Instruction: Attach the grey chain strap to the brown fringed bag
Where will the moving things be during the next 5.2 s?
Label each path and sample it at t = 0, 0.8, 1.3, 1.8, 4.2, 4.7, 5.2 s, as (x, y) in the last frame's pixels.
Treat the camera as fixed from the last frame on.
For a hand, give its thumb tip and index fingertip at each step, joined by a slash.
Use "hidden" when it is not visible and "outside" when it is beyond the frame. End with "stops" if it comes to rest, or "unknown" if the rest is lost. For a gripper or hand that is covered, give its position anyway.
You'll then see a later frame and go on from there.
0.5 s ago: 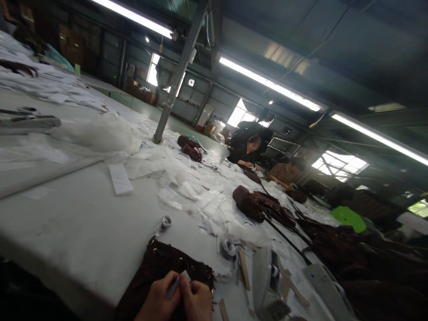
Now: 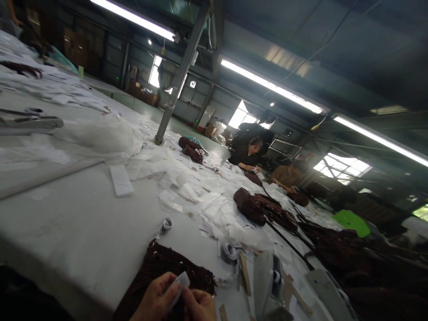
small white foam wrapping sleeve: (179, 285) (174, 287) (175, 289) (179, 293) hidden (176, 297) (176, 300)
left hand: (182, 281)/(182, 289) (179, 276)/(178, 292) (179, 279)/(173, 293) (183, 281)/(179, 288) unknown
right hand: (186, 284)/(185, 308) (181, 287)/(180, 298) (182, 286)/(180, 295) (175, 299)/(171, 293) (295, 317)/outside unknown

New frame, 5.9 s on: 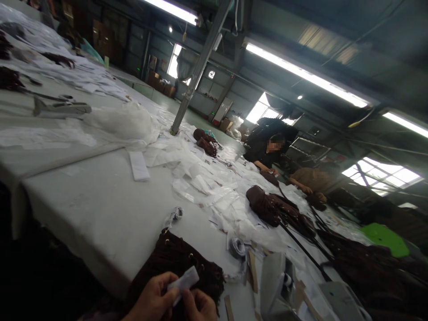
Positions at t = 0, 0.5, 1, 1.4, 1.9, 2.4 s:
small white foam wrapping sleeve: (184, 282) (185, 277) (187, 279) (188, 275) (191, 282) (188, 269)
left hand: (183, 284)/(179, 290) (180, 271)/(174, 282) (184, 277)/(178, 289) (186, 281)/(182, 288) (183, 286)/(175, 281) (185, 259)/(180, 258)

